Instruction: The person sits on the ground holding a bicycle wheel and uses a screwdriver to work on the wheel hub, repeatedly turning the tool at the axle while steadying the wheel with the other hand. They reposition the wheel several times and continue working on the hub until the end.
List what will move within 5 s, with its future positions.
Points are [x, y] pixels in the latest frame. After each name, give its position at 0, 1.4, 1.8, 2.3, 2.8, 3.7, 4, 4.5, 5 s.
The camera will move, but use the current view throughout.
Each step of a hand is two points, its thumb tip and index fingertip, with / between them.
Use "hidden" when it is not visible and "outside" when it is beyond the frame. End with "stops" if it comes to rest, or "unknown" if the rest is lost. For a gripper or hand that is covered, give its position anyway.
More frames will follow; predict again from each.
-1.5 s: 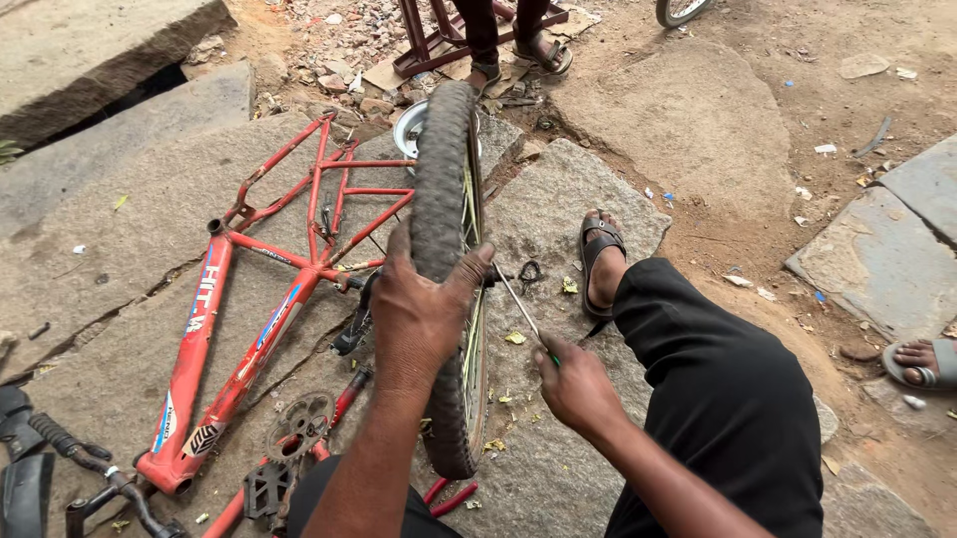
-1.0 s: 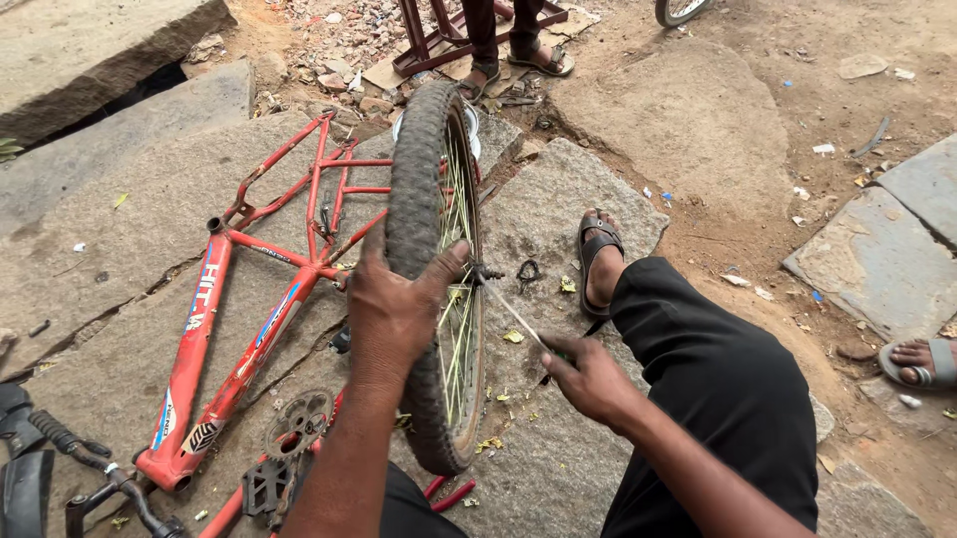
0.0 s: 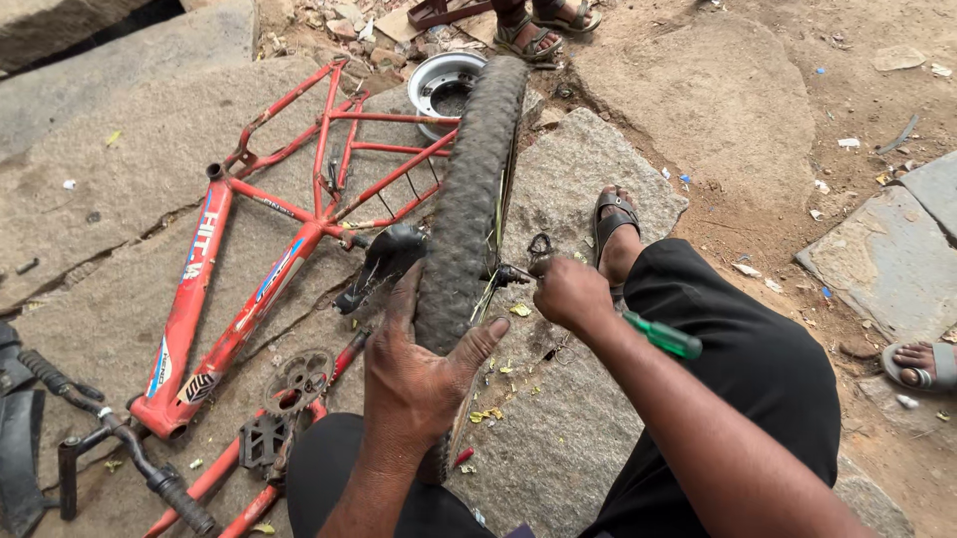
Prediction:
bicycle wheel with knobby tire: [467, 269] [486, 286] [481, 275] [469, 269] [432, 230] [443, 270] [457, 271] [452, 269] [460, 265]
green-handled screwdriver: [616, 309] [645, 311] [605, 369] [596, 376] [586, 351] [603, 337] [590, 334] [587, 333] [587, 325]
left hand: [505, 329]/[432, 263] [520, 367]/[452, 295] [521, 332]/[454, 268] [503, 294]/[426, 241] [449, 382]/[380, 354] [461, 251]/[382, 186] [477, 261]/[399, 200] [468, 263]/[392, 204] [474, 258]/[400, 201]
right hand: [550, 287]/[532, 271] [553, 285]/[555, 292] [533, 349]/[532, 351] [510, 359]/[515, 355] [514, 298]/[521, 302] [524, 319]/[527, 321] [534, 298]/[532, 302] [533, 302]/[527, 296] [527, 295]/[524, 293]

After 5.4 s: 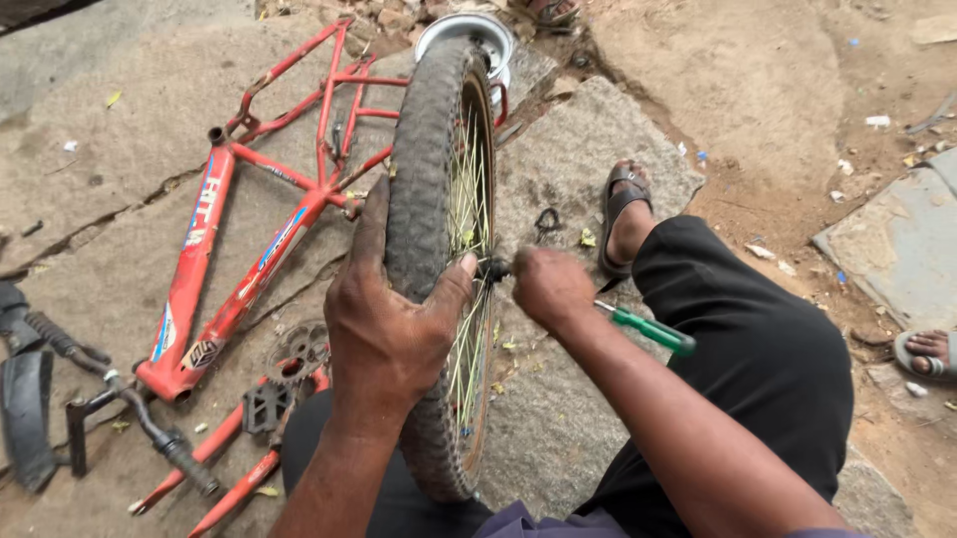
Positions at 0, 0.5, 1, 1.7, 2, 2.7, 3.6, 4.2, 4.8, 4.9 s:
bicycle wheel with knobby tire: [444, 269] [444, 267] [444, 267] [442, 264] [430, 264] [434, 262] [453, 256] [456, 246] stops
green-handled screwdriver: [598, 305] [601, 299] [552, 298] [542, 288] [588, 300] [544, 324] [505, 287] [551, 347] [517, 339] [517, 339]
left hand: [472, 265]/[381, 183] [474, 262]/[385, 180] [470, 267]/[386, 188] [470, 261]/[387, 186] [448, 255]/[363, 184] [455, 252]/[372, 183] [476, 246]/[397, 176] [485, 210]/[399, 148] [460, 184]/[362, 142] [462, 182]/[358, 136]
right hand: [528, 273]/[522, 274] [529, 268]/[528, 276] [504, 254]/[509, 258] [494, 250]/[499, 254] [551, 249]/[560, 255] [551, 244]/[548, 250] [500, 286]/[498, 297] [541, 315]/[533, 321] [535, 370]/[523, 349] [534, 369]/[523, 349]

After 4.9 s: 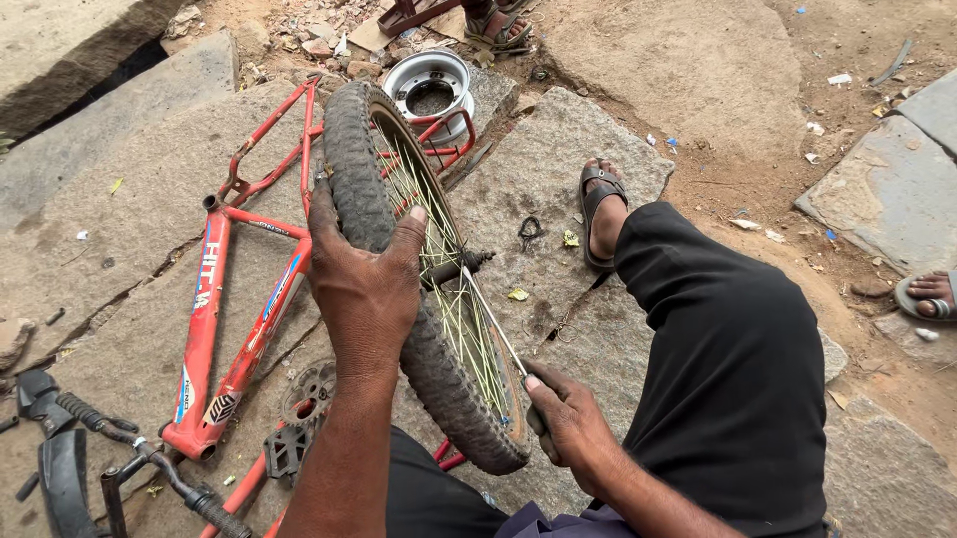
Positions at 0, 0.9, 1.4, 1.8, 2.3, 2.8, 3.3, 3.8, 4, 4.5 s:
bicycle wheel with knobby tire: [428, 275] [433, 277] [442, 281] [437, 277] [447, 272] [444, 257] [432, 250] [428, 239] [422, 242] [435, 247]
green-handled screwdriver: [513, 356] [524, 359] [522, 298] [542, 350] [534, 296] [547, 319] [538, 326] [510, 329] [497, 329] [506, 278]
left hand: [422, 215]/[320, 188] [437, 226]/[339, 193] [466, 236]/[356, 194] [453, 233]/[347, 196] [474, 240]/[387, 171] [398, 228]/[358, 145] [379, 206]/[341, 134] [383, 168]/[328, 101] [381, 168]/[323, 104] [404, 192]/[340, 128]
right hand: [533, 383]/[522, 365] [541, 364]/[522, 347] [533, 328]/[530, 296] [559, 362]/[544, 343] [567, 328]/[538, 285] [569, 356]/[557, 323] [548, 350]/[541, 328] [516, 342]/[508, 325] [498, 345]/[502, 321] [510, 294]/[512, 286]

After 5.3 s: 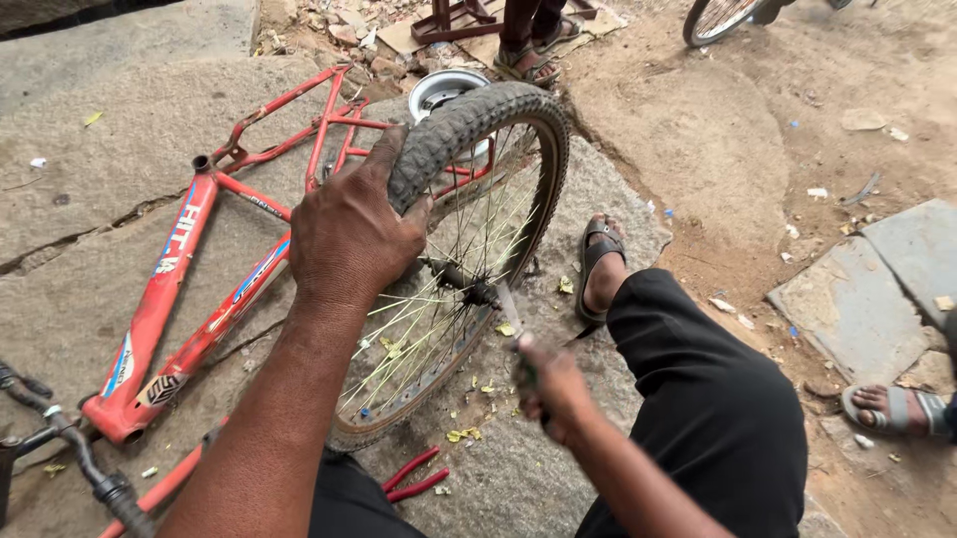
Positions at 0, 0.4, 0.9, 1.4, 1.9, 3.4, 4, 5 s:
bicycle wheel with knobby tire: [447, 272] [456, 265] [447, 262] [452, 266] [473, 272] [464, 263] stops
green-handled screwdriver: [522, 345] [515, 335] [591, 336] [548, 334] [508, 340] [519, 356] [526, 418] [515, 360]
left hand: [428, 205]/[393, 126] [446, 202]/[412, 123] [426, 192]/[386, 117] [430, 202]/[402, 125] [470, 222]/[460, 135] [448, 194]/[416, 121] [446, 183]/[410, 106] [433, 186]/[405, 107]
right hand: [527, 338]/[511, 349] [525, 325]/[509, 336] [594, 330]/[584, 333] [559, 349]/[558, 341] [512, 339]/[492, 333] [529, 379]/[512, 372] [499, 427]/[504, 403] [519, 421]/[518, 380]

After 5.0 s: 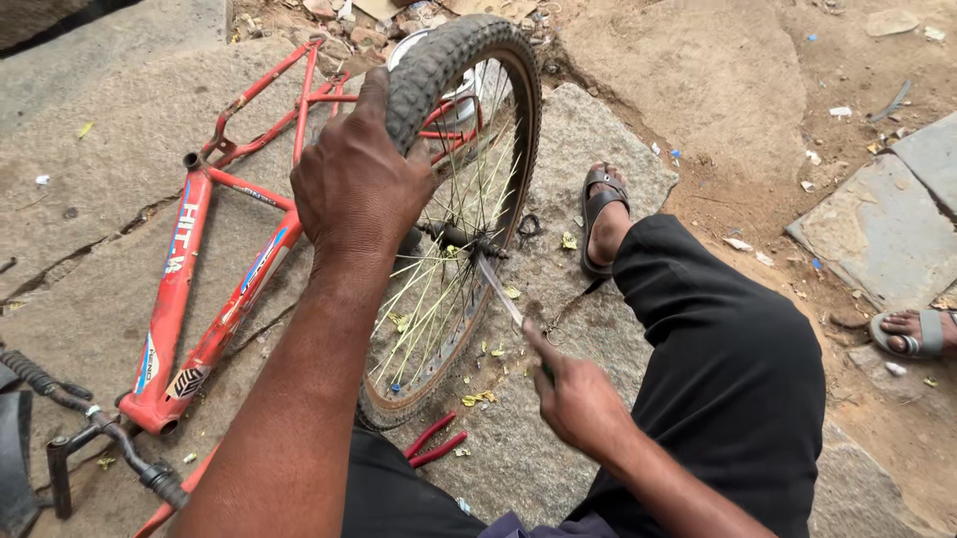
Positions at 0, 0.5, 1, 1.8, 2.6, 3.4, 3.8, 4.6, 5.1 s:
green-handled screwdriver: [522, 324] [540, 317] [546, 335] [519, 307] [578, 248] [595, 209] [538, 306] [553, 243] [630, 290]
left hand: [410, 154]/[368, 72] [410, 149]/[357, 73] [398, 147]/[345, 72] [407, 146]/[348, 72] [411, 146]/[354, 72] [423, 150]/[371, 80] [423, 153]/[362, 76] [482, 171]/[383, 93] [497, 180]/[391, 104]
right hand: [531, 385]/[527, 344] [554, 353]/[549, 313] [557, 371]/[556, 336] [530, 351]/[533, 319] [580, 294]/[586, 263] [599, 261]/[603, 236] [549, 330]/[543, 327] [561, 250]/[549, 237] [556, 284]/[533, 275]

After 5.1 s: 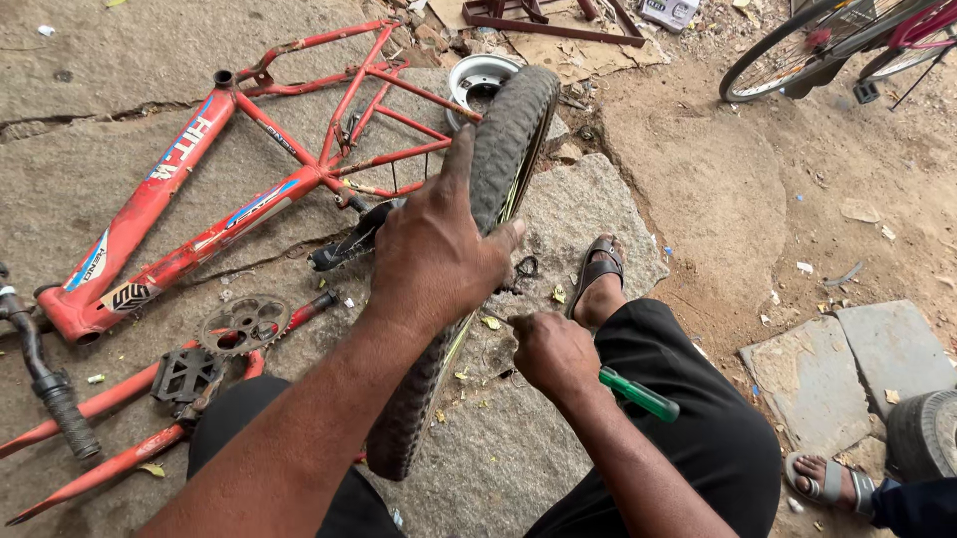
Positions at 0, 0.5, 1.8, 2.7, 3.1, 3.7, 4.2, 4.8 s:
bicycle wheel with knobby tire: [462, 272] [465, 269] [462, 271] [474, 279] [471, 275] [511, 288] [480, 272] [475, 273]
green-handled screwdriver: [595, 371] [584, 374] [590, 371] [517, 370] [509, 378] [550, 384] [581, 389] [574, 347]
left hand: [523, 228]/[449, 120] [525, 225]/[458, 118] [511, 239]/[444, 139] [530, 255]/[461, 151] [526, 249]/[457, 142] [561, 283]/[509, 168] [524, 260]/[468, 147] [520, 261]/[456, 153]
right hand: [528, 340]/[508, 324] [513, 347]/[502, 343] [529, 337]/[519, 329] [517, 316]/[526, 319] [512, 312]/[505, 323] [522, 314]/[526, 324] [584, 346]/[583, 358] [567, 283]/[586, 279]

